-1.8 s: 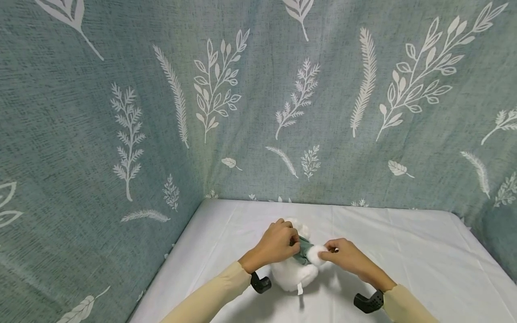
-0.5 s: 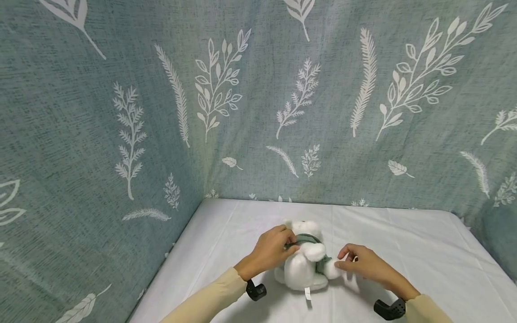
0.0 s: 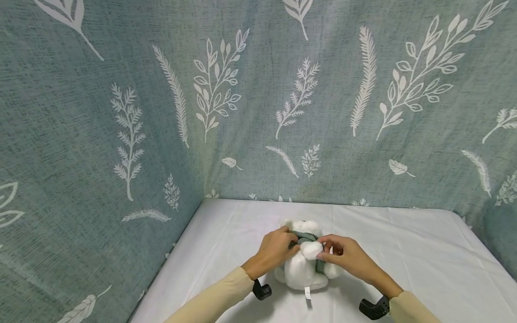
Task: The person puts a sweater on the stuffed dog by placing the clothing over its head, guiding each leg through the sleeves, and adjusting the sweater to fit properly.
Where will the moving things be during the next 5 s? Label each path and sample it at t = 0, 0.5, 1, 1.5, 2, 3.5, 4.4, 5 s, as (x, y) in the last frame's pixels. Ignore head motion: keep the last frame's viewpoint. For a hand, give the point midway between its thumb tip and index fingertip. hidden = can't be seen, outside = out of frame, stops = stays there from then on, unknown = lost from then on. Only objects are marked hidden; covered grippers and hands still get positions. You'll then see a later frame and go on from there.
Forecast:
small green sweater: (309, 240) (311, 240) (310, 243) (303, 242) (301, 241) (296, 247) (305, 248) (303, 246)
left hand: (291, 244) (297, 243) (304, 252) (280, 236) (285, 233) (284, 247) (282, 239) (286, 248)
right hand: (309, 247) (303, 246) (307, 241) (300, 241) (296, 238) (290, 244) (303, 253) (298, 250)

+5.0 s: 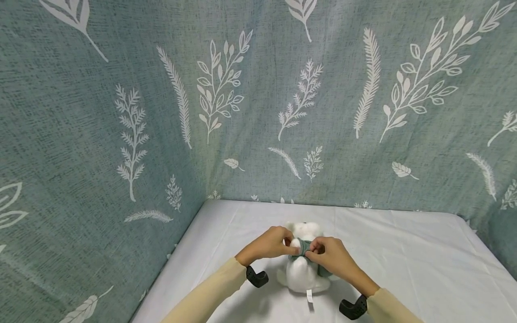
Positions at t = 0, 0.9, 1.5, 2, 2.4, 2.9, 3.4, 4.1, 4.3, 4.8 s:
white stuffed dog: (305, 260) (302, 260) (300, 258) (299, 257) (299, 256) (295, 255) (296, 255) (306, 231) (308, 230) (312, 233)
small green sweater: (305, 249) (304, 251) (303, 251) (298, 251) (300, 250) (294, 249) (297, 249) (306, 245) (308, 247) (312, 251)
left hand: (288, 250) (289, 243) (288, 239) (283, 240) (277, 240) (275, 242) (282, 242) (289, 239) (290, 238) (294, 242)
right hand: (300, 253) (299, 250) (301, 253) (295, 247) (309, 243) (303, 246) (303, 247) (309, 237) (310, 236) (314, 240)

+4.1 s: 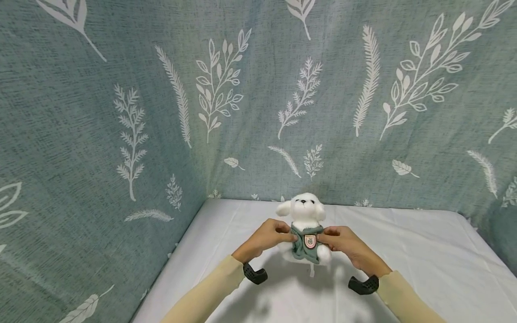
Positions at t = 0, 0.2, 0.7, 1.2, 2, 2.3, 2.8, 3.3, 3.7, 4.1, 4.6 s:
white stuffed dog: (306, 230) (308, 229) (312, 232) (312, 238) (312, 245) (311, 246) (311, 248) (313, 247) stops
small green sweater: (306, 244) (308, 245) (312, 249) (313, 255) (315, 263) stops
left hand: (289, 237) (290, 237) (294, 241) (295, 246) (295, 255) (290, 254) (287, 230) (312, 228) (319, 235) stops
right hand: (309, 235) (310, 235) (314, 239) (315, 242) (315, 249) (317, 251) (326, 252) (330, 257) stops

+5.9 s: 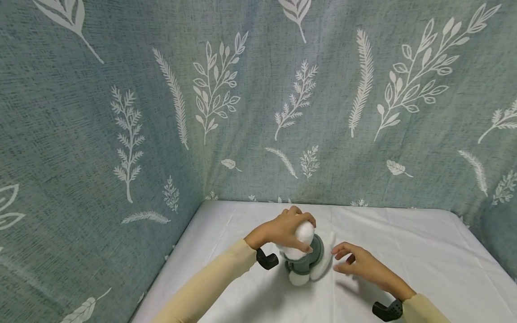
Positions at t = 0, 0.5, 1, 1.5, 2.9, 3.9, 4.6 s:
left hand: (304, 237) (298, 234) (298, 233) (295, 236) stops
right hand: (325, 258) (322, 254) (315, 249) (311, 248) (316, 250) (311, 271) (312, 273)

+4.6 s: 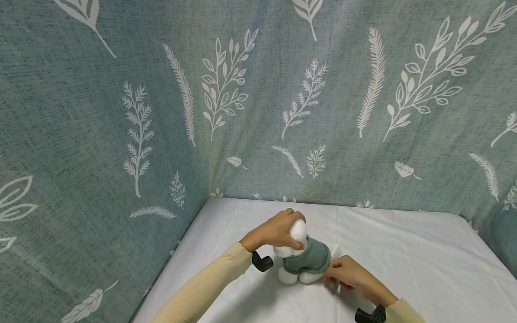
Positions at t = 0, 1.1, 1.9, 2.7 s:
left hand: (297, 235) (299, 230) (283, 232) (291, 237)
right hand: (317, 273) (321, 265) (301, 264) (306, 249)

